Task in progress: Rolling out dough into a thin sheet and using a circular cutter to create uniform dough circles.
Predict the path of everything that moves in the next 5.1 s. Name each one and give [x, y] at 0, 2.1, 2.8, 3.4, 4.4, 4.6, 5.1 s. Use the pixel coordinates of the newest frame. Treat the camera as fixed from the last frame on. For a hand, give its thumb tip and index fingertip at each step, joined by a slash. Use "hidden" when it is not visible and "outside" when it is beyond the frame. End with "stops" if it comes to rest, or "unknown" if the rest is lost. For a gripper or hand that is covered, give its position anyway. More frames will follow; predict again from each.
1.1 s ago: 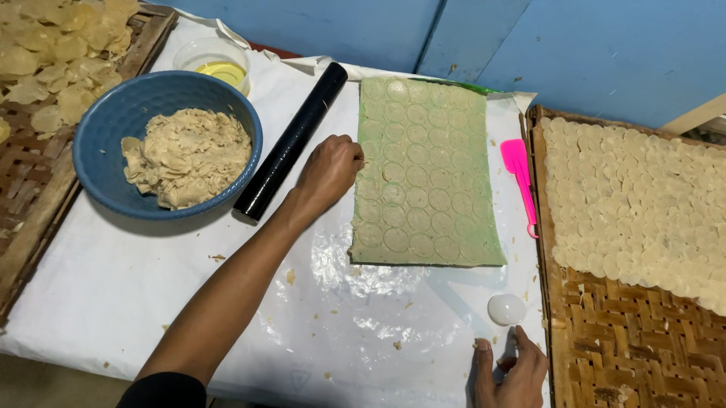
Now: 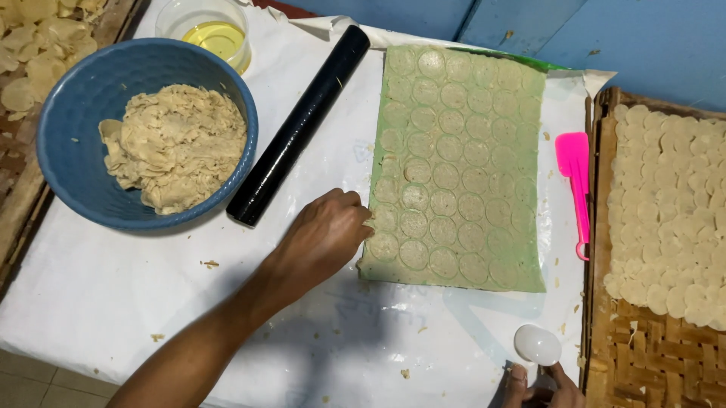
green sheet with rolled dough: [456, 168] [456, 168] [456, 168] [445, 165] [448, 191] [451, 194] [435, 187]
white round cutter: [537, 345] [537, 345] [559, 316] [557, 203] stops
dough circle: [444, 231] [444, 231] [444, 231] [435, 225] [434, 226] [434, 226] [426, 223]
left hand: [366, 231]/[363, 227] [134, 105]/[115, 104] [195, 79]/[189, 84] [396, 86]/[385, 112] [373, 146]/[391, 149] [375, 146]/[393, 148] [368, 147]/[386, 139]
right hand: [521, 366]/[553, 359] [529, 365]/[563, 356] [542, 319]/[585, 306] [524, 260]/[546, 257] [453, 212]/[449, 198] [451, 208]/[448, 204] [453, 206]/[459, 195]

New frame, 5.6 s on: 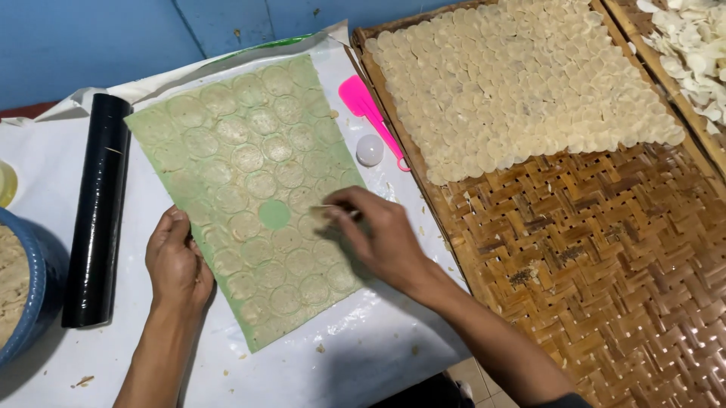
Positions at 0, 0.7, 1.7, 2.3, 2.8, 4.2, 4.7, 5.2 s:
green sheet with rolled dough: [261, 193] [351, 217] [367, 202] [368, 205] [363, 215] [373, 210] stops
dough circle: [321, 211] [456, 191] [452, 190] [452, 190] [452, 190] hidden hidden hidden
dough circle: [244, 226] [319, 230] [327, 220] [328, 226] [457, 214] hidden hidden hidden
dough circle: [303, 201] [378, 224] hidden hidden [388, 221] stops
dough circle: [261, 184] [348, 197] [357, 184] [358, 188] [359, 194] [364, 193] stops
dough circle: [289, 173] [376, 196] [385, 190] [386, 189] [386, 194] [392, 193] stops
dough circle: [286, 240] [351, 255] hidden hidden [358, 251] [366, 250] stops
left hand: [177, 219]/[187, 204] [270, 197]/[284, 189] [275, 186]/[291, 179] stops
right hand: [329, 213]/[325, 203] [456, 192]/[459, 181] [326, 219]/[327, 212] [334, 223]/[331, 218] [459, 214]/[462, 209] [393, 231]/[390, 225] [366, 214]/[357, 207] [400, 227]/[394, 217]

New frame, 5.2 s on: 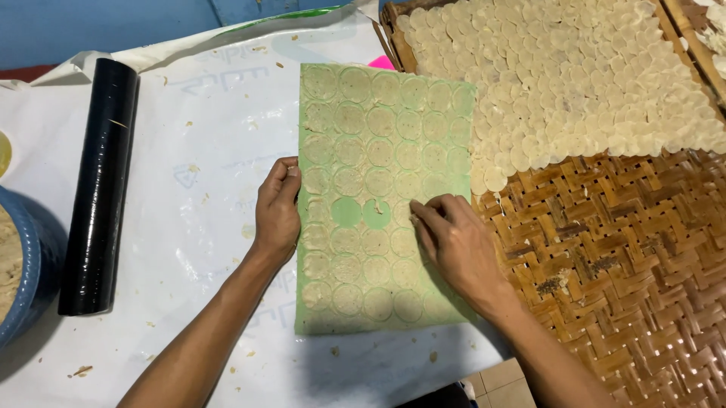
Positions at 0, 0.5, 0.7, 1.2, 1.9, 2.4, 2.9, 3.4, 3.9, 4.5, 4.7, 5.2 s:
dough circle: [405, 213] [405, 215] [407, 220] [504, 190] [514, 180] [514, 180] [514, 180] [514, 180] hidden hidden hidden hidden
dough circle: [379, 182] [378, 183] [378, 183] [382, 183] [381, 183] [375, 183] [385, 186] [418, 193] [518, 182] [527, 173] stops
right hand: [419, 221]/[413, 210] [408, 218]/[411, 210] [409, 220]/[408, 214] [511, 191]/[515, 186] [512, 178]/[517, 166] [383, 191]/[380, 176] [381, 185]/[382, 179] [424, 197]/[424, 186] [528, 180]/[530, 176] [509, 177]/[519, 160] [419, 210]/[415, 197] [419, 191]/[413, 177]

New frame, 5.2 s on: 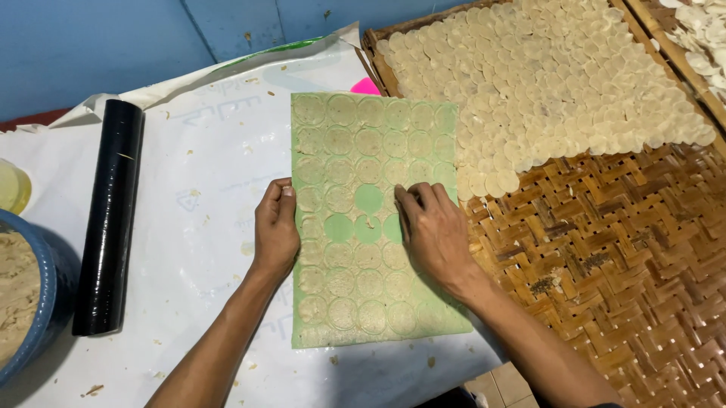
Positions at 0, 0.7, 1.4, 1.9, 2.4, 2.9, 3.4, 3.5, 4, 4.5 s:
green sheet with rolled dough: [377, 218] [365, 224] [356, 215] [372, 207] [376, 205] [375, 202] [365, 205] [364, 205] [372, 205] [373, 203]
dough circle: [395, 199] [389, 212] [407, 215] [515, 213] [516, 160] [511, 144] hidden hidden hidden hidden
dough circle: [395, 256] [385, 261] [379, 252] [396, 249] [401, 241] [396, 240] [383, 247] [383, 249] [391, 248] [391, 246]
dough circle: [368, 256] [361, 257] [354, 249] [366, 246] [372, 244] [371, 245] [365, 251] [364, 252] [369, 252] [369, 250]
left hand: [284, 190]/[302, 185] [283, 189]/[303, 184] [280, 184]/[297, 179] [297, 183]/[303, 175] [297, 186]/[302, 179] [293, 193]/[299, 185] stops
right hand: [403, 205]/[397, 192] [385, 216]/[392, 203] [412, 218]/[412, 211] [521, 217]/[520, 215] [522, 161]/[524, 154] [510, 157]/[526, 141] [396, 246]/[393, 231] [393, 250]/[392, 237] [400, 250]/[396, 239] [400, 252]/[400, 239]

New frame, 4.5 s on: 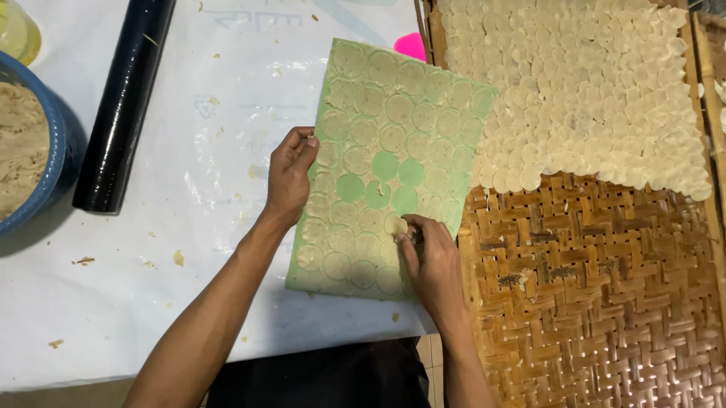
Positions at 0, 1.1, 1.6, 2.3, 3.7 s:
green sheet with rolled dough: [388, 175] [427, 175] [431, 181] [435, 184] [438, 188]
dough circle: [396, 228] [553, 180] [558, 175] [558, 175] hidden
dough circle: [370, 220] [407, 211] [412, 214] [417, 219] [568, 180]
left hand: [312, 138]/[321, 134] [359, 124]/[368, 121] [362, 128]/[374, 126] [366, 132]/[379, 129] [373, 135]/[387, 131]
right hand: [401, 233]/[405, 221] [559, 184]/[562, 181] [510, 190]/[519, 179] [416, 221]/[417, 212] [570, 179]/[578, 173]

